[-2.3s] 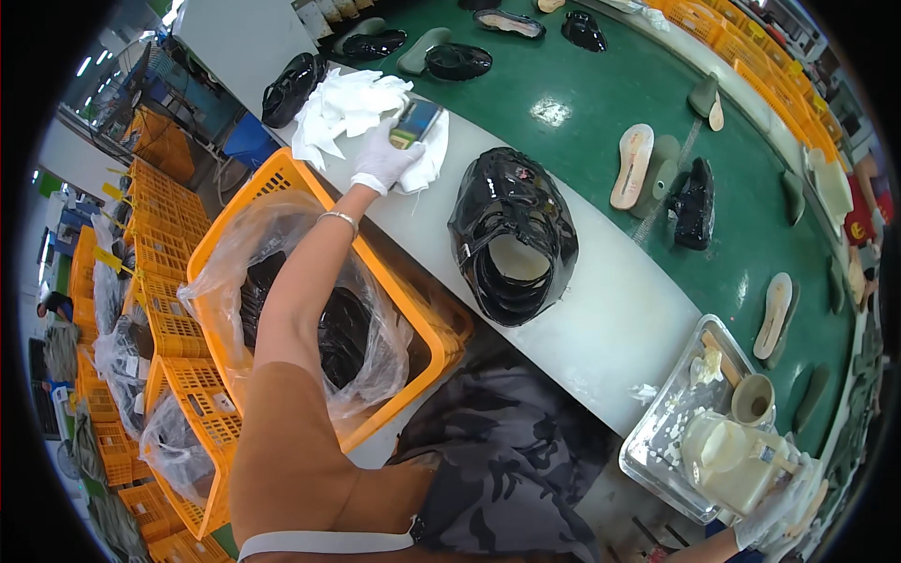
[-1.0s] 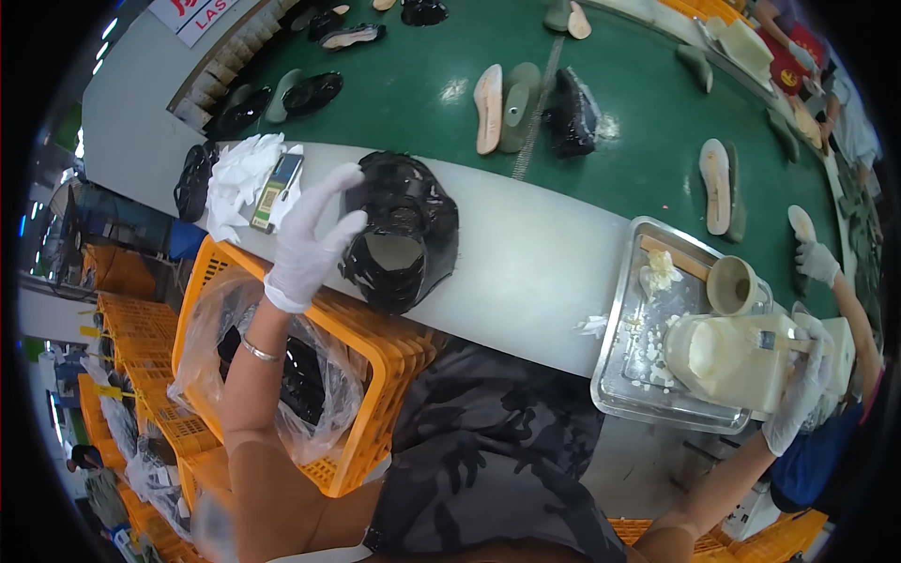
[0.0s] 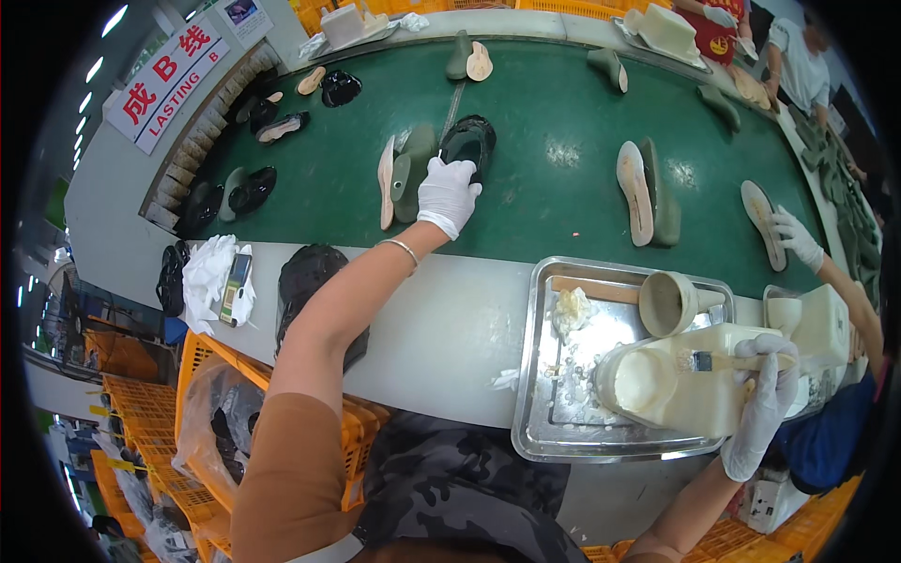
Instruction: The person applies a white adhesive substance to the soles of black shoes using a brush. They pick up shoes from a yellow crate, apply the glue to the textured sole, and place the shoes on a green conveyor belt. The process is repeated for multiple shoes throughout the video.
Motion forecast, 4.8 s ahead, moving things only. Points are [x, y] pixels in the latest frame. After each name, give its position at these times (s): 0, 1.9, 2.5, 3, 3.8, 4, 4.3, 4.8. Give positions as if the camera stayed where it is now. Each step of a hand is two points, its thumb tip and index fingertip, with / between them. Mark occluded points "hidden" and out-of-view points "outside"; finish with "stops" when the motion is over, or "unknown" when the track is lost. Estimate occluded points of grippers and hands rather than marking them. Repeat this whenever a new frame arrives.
wooden-handled glue brush: [732, 362] [701, 394] [643, 409] [663, 421] [663, 440] [654, 445] [655, 441] [658, 462]
glossy black shoe upper: [469, 145] [442, 188] stops
glossy black shoe upper: [313, 281] [389, 387] [482, 410] [509, 451] [516, 461] [503, 456] [494, 450] [488, 422]
left hand: [477, 187]/[471, 174] [355, 378]/[350, 371] [463, 402]/[491, 408] [515, 448]/[531, 446] [521, 463]/[534, 455] [505, 457]/[527, 448] [497, 448]/[518, 431] [483, 434]/[503, 396]
right hand: [773, 352]/[763, 343] [741, 399]/[737, 385] [650, 416]/[650, 406] [689, 429]/[684, 407] [655, 436]/[650, 424] [650, 442]/[650, 428] [665, 453]/[662, 420] [696, 486]/[699, 459]

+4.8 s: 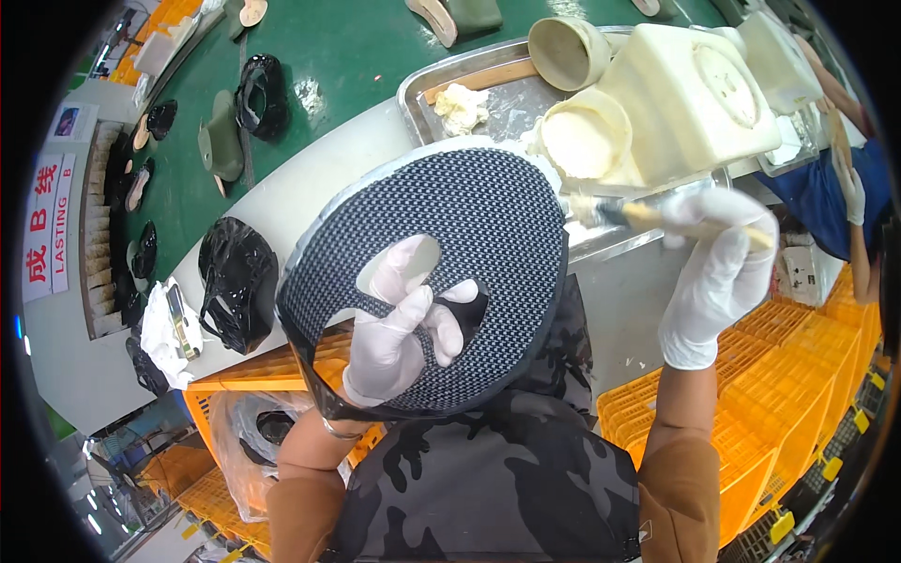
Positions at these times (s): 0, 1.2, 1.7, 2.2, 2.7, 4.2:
wooden-handled glue brush: [662, 220] [632, 183] [593, 213] [632, 230] [536, 239] [590, 297]
glossy black shoe upper: [427, 279] [389, 247] [429, 186] [282, 121] [246, 60] [162, 376]
left hand: [422, 294]/[425, 239] [400, 233]/[366, 179] [371, 188]/[427, 162] [352, 142]/[305, 108] [303, 98]/[321, 57] [270, 242]/[314, 153]
right hand: [738, 234]/[718, 196] [696, 175]/[709, 148] [639, 194]/[639, 167] [616, 247]/[630, 183] [531, 222]/[480, 179] [693, 294]/[643, 222]

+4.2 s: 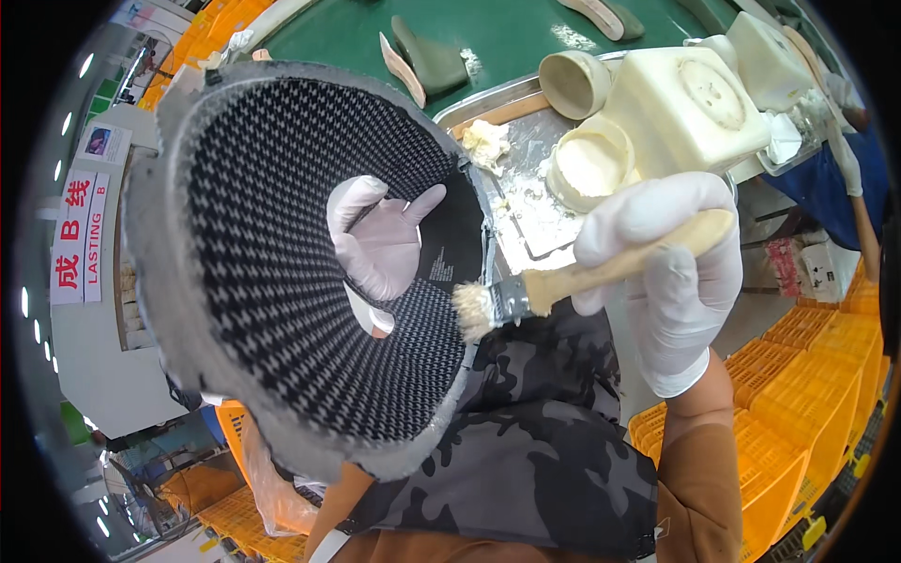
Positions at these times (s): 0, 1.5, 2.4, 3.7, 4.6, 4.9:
wooden-handled glue brush: [591, 273] [671, 99] [673, 104] [660, 109] [670, 105] [650, 125]
glossy black shoe upper: [317, 267] [399, 118] [470, 37] [415, 70] stops
glossy black shoe upper: [272, 294] [272, 294] [272, 294] [272, 294] [238, 355] [285, 347]
left hand: [327, 256]/[365, 182] [392, 157]/[406, 139] [413, 53]/[419, 49] [263, 323]/[257, 303] [240, 377]/[233, 372] [270, 324]/[262, 352]
right hand: [663, 256]/[629, 217] [691, 60]/[682, 61] [691, 86]/[681, 78] [677, 79]/[673, 73] [689, 61]/[682, 65] [675, 97]/[672, 96]

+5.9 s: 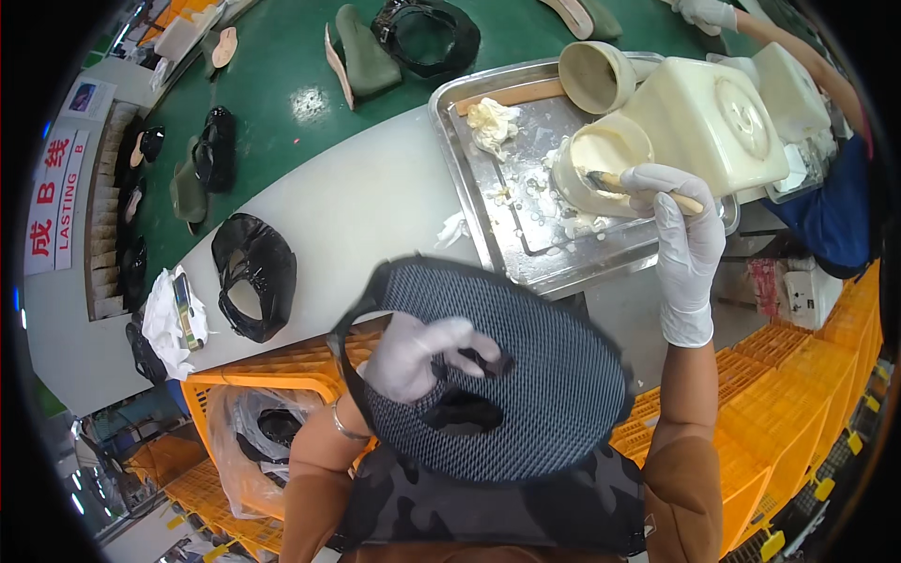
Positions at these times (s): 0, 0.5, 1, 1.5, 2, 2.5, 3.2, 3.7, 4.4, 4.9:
wooden-handled glue brush: [641, 191] [659, 186] [631, 207] [659, 205] [650, 220] [643, 181] [643, 231] [648, 262] [632, 247] [592, 254]
glossy black shoe upper: [481, 369] [497, 348] [532, 316] [507, 308] [473, 290] [481, 313] [451, 282] [450, 268] [451, 199] [446, 170]
left hand: [455, 325]/[467, 348] [492, 304]/[513, 350] [536, 278]/[541, 333] [485, 261]/[519, 295] [406, 259]/[475, 277] [422, 271]/[486, 289] [378, 270]/[451, 261] [365, 277]/[419, 243] [377, 235]/[413, 177] [367, 181]/[415, 137]
right hand: [660, 194]/[646, 175] [691, 183]/[672, 164] [589, 220]/[590, 201] [653, 195]/[642, 188] [695, 208]/[674, 192] [724, 169]/[662, 130] [704, 226]/[677, 209] [703, 255]/[680, 238] [694, 216]/[677, 209] [644, 219]/[629, 216]

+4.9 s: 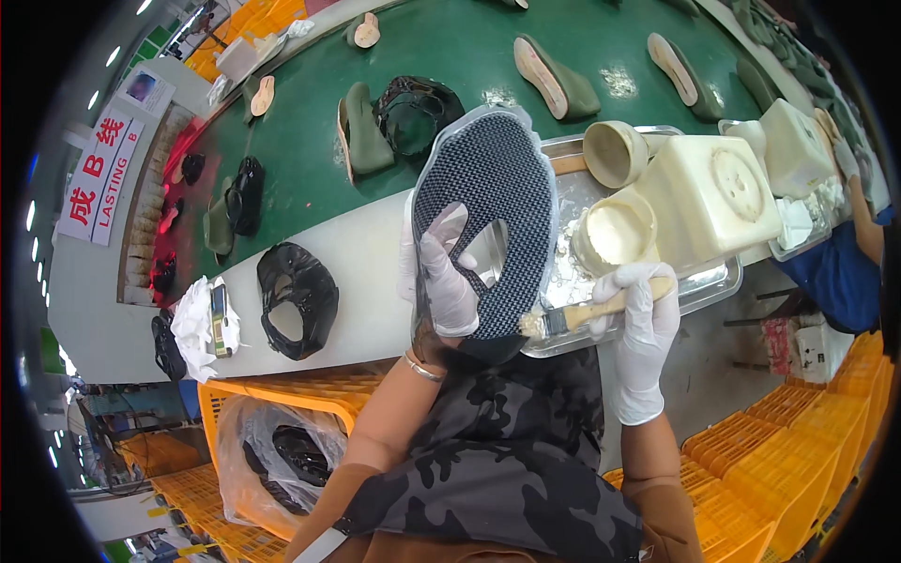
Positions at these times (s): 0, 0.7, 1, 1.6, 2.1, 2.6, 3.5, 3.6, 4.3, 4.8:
wooden-handled glue brush: [594, 308] [555, 318] [581, 296] [658, 284] [608, 325] [609, 350] [614, 360] [610, 369] [677, 247] [695, 176]
glossy black shoe upper: [481, 232] [470, 187] [497, 159] [479, 208] [436, 250] [394, 338] [382, 351] [380, 352] [434, 231] [459, 184]
left hand: [417, 234]/[458, 202] [396, 207]/[405, 160] [461, 189]/[485, 165] [454, 251]/[480, 218] [394, 327]/[445, 240] [421, 391]/[425, 280] [424, 385]/[429, 286] [427, 390]/[428, 290] [397, 260]/[440, 233] [448, 214]/[459, 207]
right hand: [639, 279]/[627, 277] [529, 331]/[522, 291] [555, 307]/[552, 271] [665, 288]/[687, 256] [606, 331]/[623, 305] [620, 358]/[619, 313] [639, 373]/[637, 336] [646, 377]/[638, 340] [719, 237]/[708, 219] [721, 140]/[709, 146]

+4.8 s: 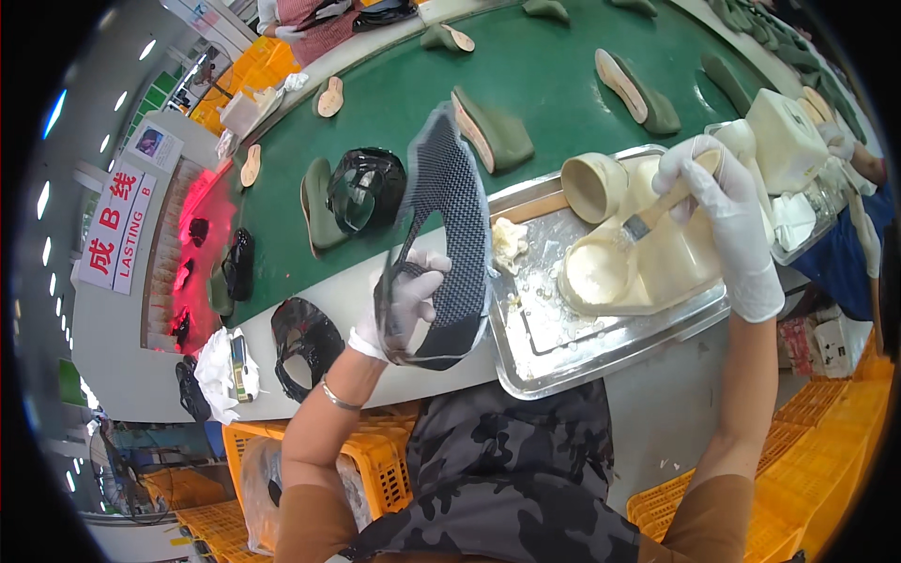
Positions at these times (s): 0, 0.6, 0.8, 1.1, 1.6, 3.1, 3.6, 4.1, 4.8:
wooden-handled glue brush: [664, 203] [665, 210] [670, 211] [670, 210] [663, 212] [638, 255] [604, 300] [625, 290] [639, 294]
glossy black shoe upper: [439, 239] [529, 98] [536, 95] [530, 112] [477, 129] stops
glossy black shoe upper: [306, 345] [306, 345] [306, 345] [306, 345] [306, 345] [343, 369] [420, 373] [468, 372] [493, 374]
left hand: [430, 271]/[440, 262] [488, 107]/[484, 113] [503, 98]/[495, 101] [502, 105]/[498, 106] [348, 227]/[350, 223] [322, 376]/[304, 377] [366, 342]/[391, 385] [435, 332]/[480, 356] [472, 335]/[514, 363]
right hand: [688, 158]/[677, 168] [680, 186]/[673, 186] [681, 187]/[674, 189] [684, 185]/[675, 185] [687, 175]/[678, 177] [660, 233]/[655, 233] [604, 296]/[595, 280] [644, 287]/[635, 277] [665, 286]/[654, 276]

